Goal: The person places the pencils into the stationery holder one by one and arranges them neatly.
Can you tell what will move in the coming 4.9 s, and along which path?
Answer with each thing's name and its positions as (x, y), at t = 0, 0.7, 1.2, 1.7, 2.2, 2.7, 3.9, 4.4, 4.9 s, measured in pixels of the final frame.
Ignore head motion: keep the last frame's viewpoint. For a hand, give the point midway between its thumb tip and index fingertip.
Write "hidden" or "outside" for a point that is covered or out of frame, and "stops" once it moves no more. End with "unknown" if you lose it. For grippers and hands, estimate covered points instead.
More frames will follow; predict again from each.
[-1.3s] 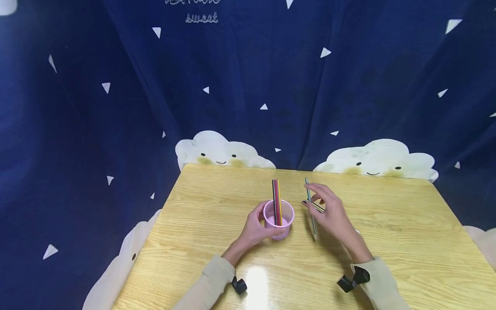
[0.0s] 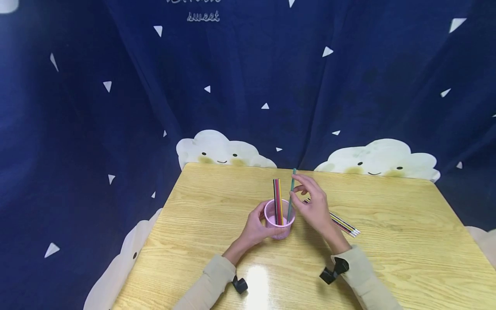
green pencil: (291, 198) (285, 203) (283, 205) stops
red striped pencil: (330, 220) (330, 220) (330, 220) (330, 220) (330, 220) (330, 220) (328, 220) (324, 227) (323, 230)
right hand: (295, 185) (287, 192) (284, 194) (287, 196) (303, 202) (309, 212) (310, 216) (308, 218) (309, 221)

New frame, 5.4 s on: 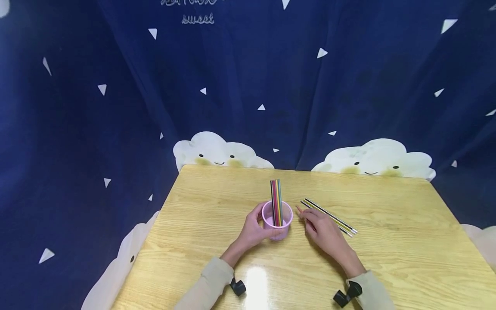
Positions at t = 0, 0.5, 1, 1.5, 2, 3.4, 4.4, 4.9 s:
red striped pencil: (318, 229) (315, 228) (311, 220) (307, 210) (301, 193) (285, 204) stops
right hand: (304, 218) (308, 213) (307, 208) (306, 198) (302, 182) (285, 194) (293, 197) (306, 208)

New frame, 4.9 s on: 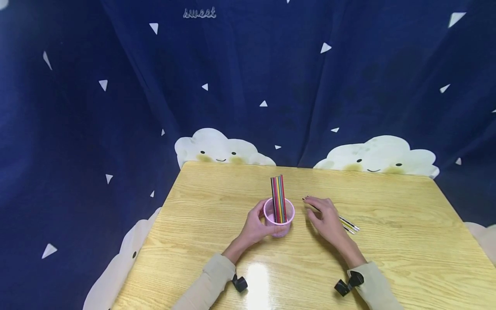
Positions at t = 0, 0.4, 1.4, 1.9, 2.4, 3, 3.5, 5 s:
dark blue striped pencil: (329, 216) (329, 216) (328, 219) (327, 222) (322, 225) (317, 219) (315, 209) (282, 203)
right hand: (308, 205) (313, 210) (315, 216) (314, 217) (313, 218) (311, 212) (312, 198) (282, 194)

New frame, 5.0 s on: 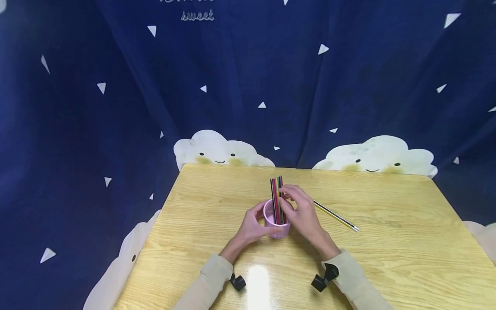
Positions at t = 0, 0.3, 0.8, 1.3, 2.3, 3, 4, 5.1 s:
yellow pencil: (332, 214) (332, 214) (332, 214) (332, 214) (332, 214) (331, 214) (326, 224) (316, 216)
right hand: (281, 195) (279, 198) (282, 200) (298, 203) (313, 210) (313, 211) (309, 217) (314, 200)

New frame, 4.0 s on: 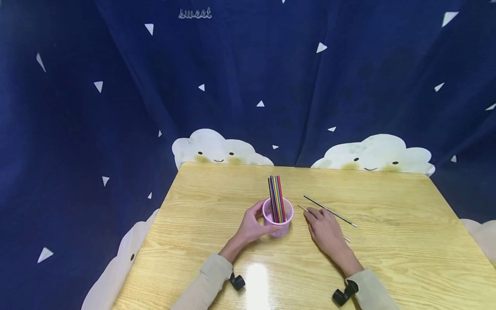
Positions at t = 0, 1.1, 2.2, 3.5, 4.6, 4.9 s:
yellow pencil: (324, 223) (314, 214) (290, 196) (280, 204) stops
right hand: (308, 215) (312, 199) (294, 185) (285, 196) (312, 206) (313, 209)

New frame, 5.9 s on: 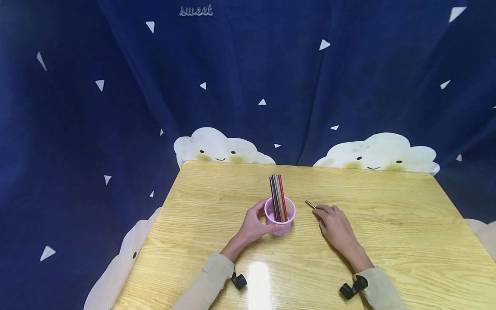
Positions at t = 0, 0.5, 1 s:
black striped pencil: (327, 220) (324, 216) (323, 198)
right hand: (319, 214) (319, 209) (323, 191)

